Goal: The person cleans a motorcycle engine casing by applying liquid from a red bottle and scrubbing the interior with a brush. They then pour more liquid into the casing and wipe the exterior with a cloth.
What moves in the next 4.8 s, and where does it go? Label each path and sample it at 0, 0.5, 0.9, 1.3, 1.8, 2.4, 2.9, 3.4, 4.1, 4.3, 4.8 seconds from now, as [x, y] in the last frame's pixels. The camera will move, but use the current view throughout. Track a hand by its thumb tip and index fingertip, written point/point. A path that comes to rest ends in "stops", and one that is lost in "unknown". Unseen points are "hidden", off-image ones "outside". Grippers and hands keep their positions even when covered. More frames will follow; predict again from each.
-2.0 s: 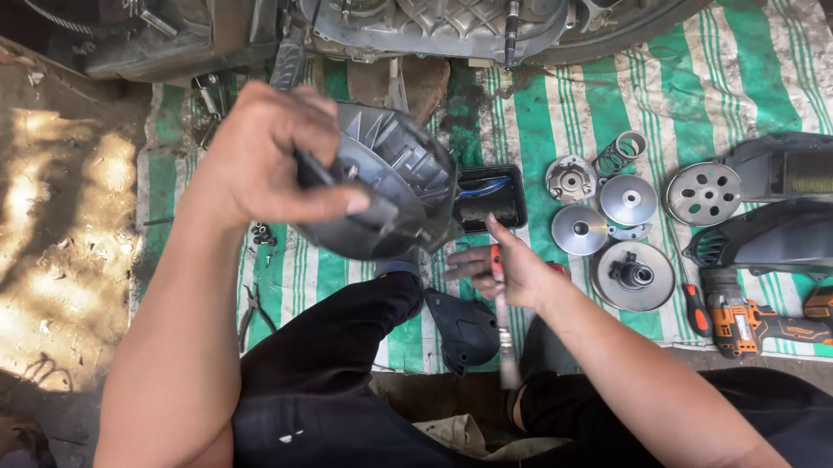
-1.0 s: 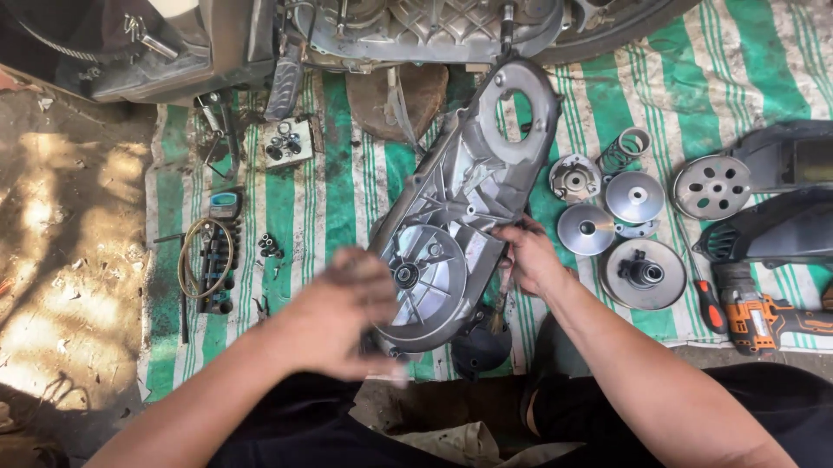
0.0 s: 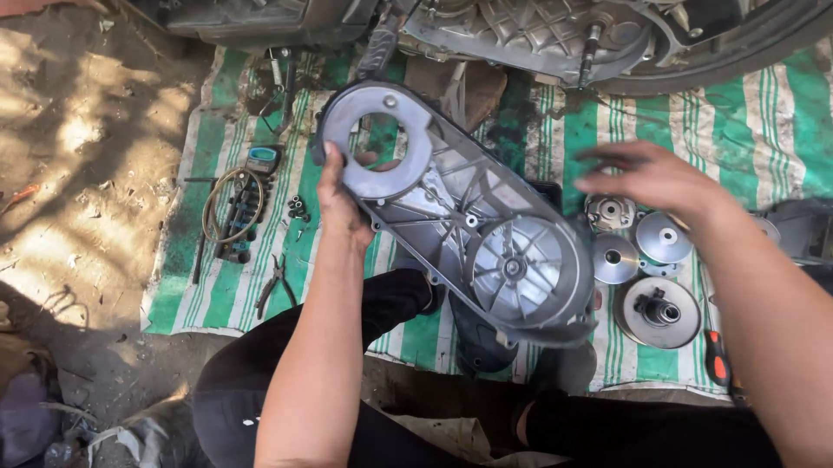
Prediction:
grey metal engine casing cover: [456, 214] [423, 183] [443, 185] [474, 207] [459, 202] [463, 209] [472, 214] [459, 203] [452, 200] stops
red-handled paintbrush: [586, 272] [623, 318] [649, 351] [647, 299] [643, 188] [620, 160] [658, 129] [721, 124] [729, 224] [766, 201] [762, 229]
red plastic bottle: [573, 301] [563, 305] [588, 305] [693, 286] [539, 263] [509, 240] [536, 231] [581, 231] [595, 299] [624, 268] [628, 291]
left hand: [323, 146]/[369, 156] [293, 165]/[339, 154] [310, 171]/[354, 155] [342, 191]/[388, 179] [343, 189]/[385, 181] [345, 190]/[389, 181] [345, 188]/[394, 179] [345, 184]/[391, 175] [336, 183]/[382, 172] stops
right hand: [573, 184]/[576, 157] [574, 331]/[577, 274] [597, 315]/[615, 282] [724, 249]/[709, 206] [490, 248]/[512, 217] [470, 226]/[501, 189] [500, 233]/[534, 204] [556, 232]/[596, 207] [566, 299]/[600, 278] [591, 253]/[633, 239] [594, 281]/[627, 264]

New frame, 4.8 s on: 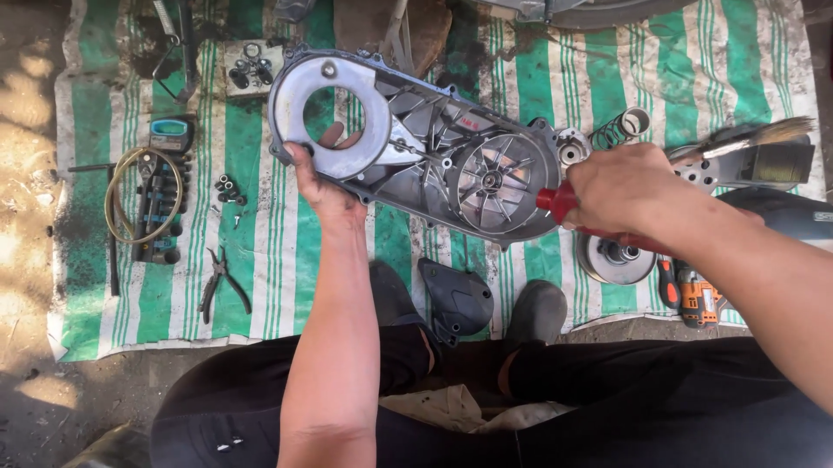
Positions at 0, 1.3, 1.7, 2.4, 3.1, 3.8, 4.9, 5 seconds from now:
grey metal engine casing cover: [419, 148] [423, 154] [432, 160] [437, 144] [442, 145] [449, 146] [458, 148] [459, 146]
red-handled paintbrush: [713, 151] [592, 118] [593, 123] hidden hidden [465, 171] [445, 193] [431, 191]
red plastic bottle: [618, 224] [511, 197] [517, 201] [583, 279] [526, 248] stops
left hand: [285, 145]/[326, 130] [295, 152]/[334, 140] [296, 155]/[341, 141] [285, 159]/[309, 128] [290, 161]/[338, 157] [300, 174]/[350, 167] [305, 172]/[355, 165] [305, 171]/[356, 163]
right hand: [567, 220]/[593, 200] [456, 218]/[476, 186] [465, 221]/[483, 191] [599, 288]/[600, 259] [588, 266]/[601, 231] [470, 166]/[466, 169] [432, 191]/[425, 190] [428, 186]/[421, 185]

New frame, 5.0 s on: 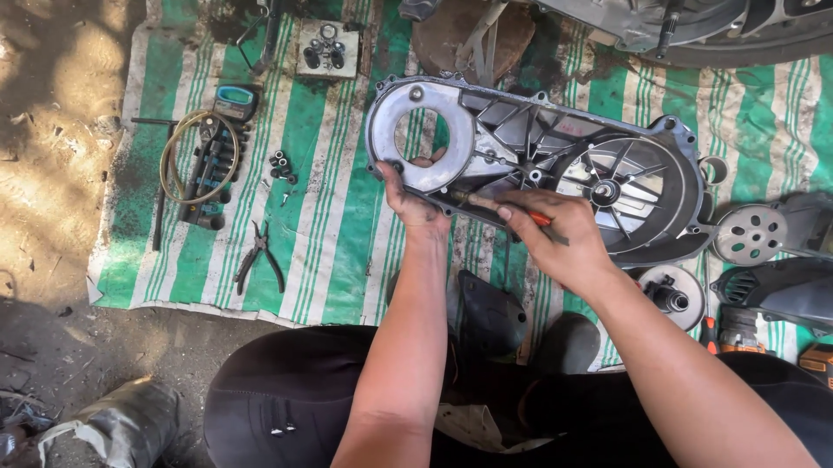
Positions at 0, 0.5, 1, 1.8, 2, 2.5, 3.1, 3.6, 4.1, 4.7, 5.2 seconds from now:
red-handled paintbrush: [510, 213] [511, 214] [534, 214] [517, 210] [524, 195] [517, 216] [536, 215] [532, 194] [515, 208] [505, 206] [517, 224]
right hand: [509, 207]/[500, 205] [513, 216]/[505, 213] [524, 209]/[516, 206] [515, 218]/[504, 212] [525, 206]/[517, 200] [512, 219]/[507, 214] [522, 218]/[518, 213] [533, 207]/[533, 204] [518, 219]/[511, 204] [509, 217]/[502, 202] [505, 220]/[506, 214]

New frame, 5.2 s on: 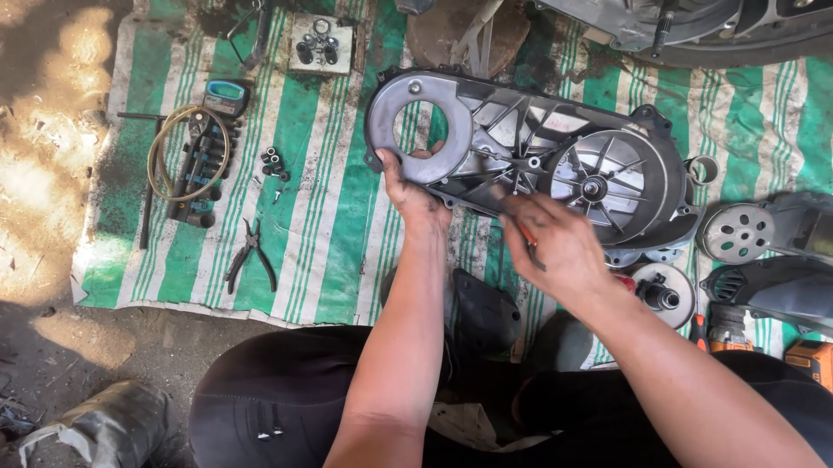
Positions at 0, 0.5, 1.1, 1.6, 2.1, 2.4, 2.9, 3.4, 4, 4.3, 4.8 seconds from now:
grey metal engine casing cover: [527, 159] [528, 162] [537, 163] [530, 161] [513, 156] [518, 167] [523, 180] [524, 184] [527, 184] [533, 185] [546, 180]
red-handled paintbrush: [517, 221] [516, 209] [515, 217] [529, 220] [519, 210] [526, 214] [567, 184] [588, 190] [572, 186] [562, 171] [536, 146]
right hand: [505, 216]/[506, 210] [515, 211]/[508, 207] [514, 220]/[503, 212] [519, 216]/[515, 213] [526, 219]/[521, 213] [518, 211]/[515, 207] [577, 188]/[566, 184] [591, 186]/[578, 182] [569, 187]/[560, 180] [554, 172]/[548, 161] [537, 164]/[535, 142]

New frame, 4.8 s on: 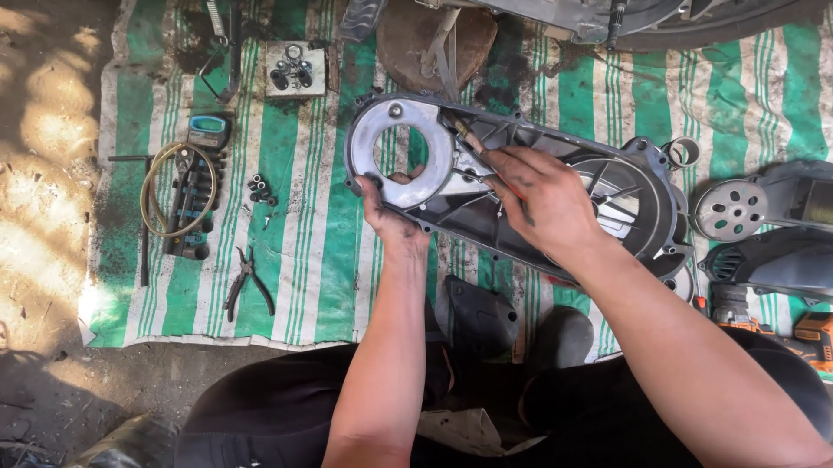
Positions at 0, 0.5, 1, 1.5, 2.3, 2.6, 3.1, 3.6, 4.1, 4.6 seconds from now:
grey metal engine casing cover: [514, 186] [511, 189] [512, 192] [507, 199] [481, 182] [477, 179] [480, 177] [474, 179] [471, 179] [465, 181]
red-handled paintbrush: [487, 159] [494, 162] [516, 168] [522, 162] [515, 166] [501, 161] [529, 177] [515, 188] [489, 184] [500, 170]
left hand: [353, 178]/[401, 183] [354, 178]/[403, 183] [354, 183]/[400, 185] [350, 187]/[400, 191] [351, 164]/[397, 174] [358, 157]/[403, 171] [357, 160]/[402, 170] [363, 156]/[404, 170] [371, 153]/[410, 170] [380, 150]/[414, 170]
right hand: [490, 176]/[486, 155] [496, 174]/[490, 163] [510, 172]/[505, 167] [523, 166]/[514, 160] [516, 178]/[512, 163] [507, 182]/[500, 164] [526, 178]/[517, 171] [504, 187]/[508, 194] [493, 198]/[486, 181] [496, 190]/[498, 172]

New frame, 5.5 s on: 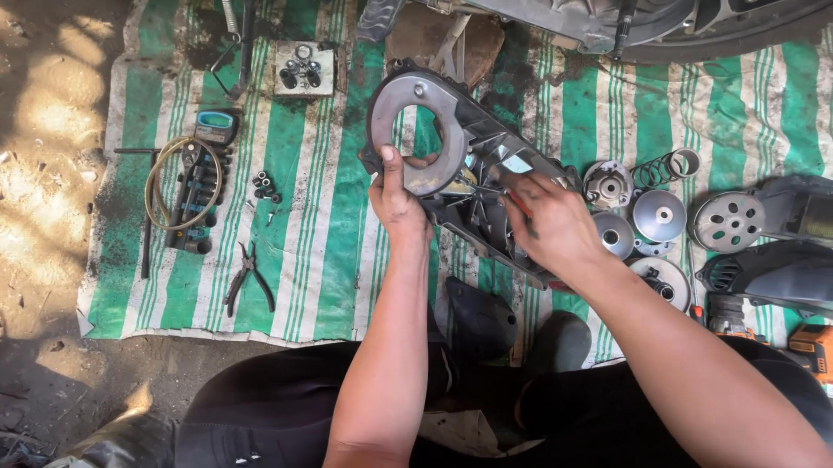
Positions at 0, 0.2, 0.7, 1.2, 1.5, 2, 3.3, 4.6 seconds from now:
grey metal engine casing cover: [471, 173] [472, 172] [475, 178] [470, 171] [467, 168] [462, 165] [464, 167] [451, 158]
red-handled paintbrush: [514, 198] [515, 187] [534, 183] [505, 201] [522, 203] [541, 171] [563, 203] [501, 228]
left hand: [387, 146]/[420, 165] [389, 145]/[423, 165] [396, 142]/[425, 167] [385, 141]/[420, 164] [384, 150]/[418, 167] [355, 159]/[400, 171] [345, 169]/[394, 175] [375, 136]/[406, 159]
right hand: [506, 197]/[502, 188] [510, 192]/[503, 182] [530, 183]/[524, 169] [496, 209]/[499, 197] [515, 200]/[518, 198] [531, 180]/[531, 179] [553, 198]/[540, 191] [500, 239]/[497, 221]

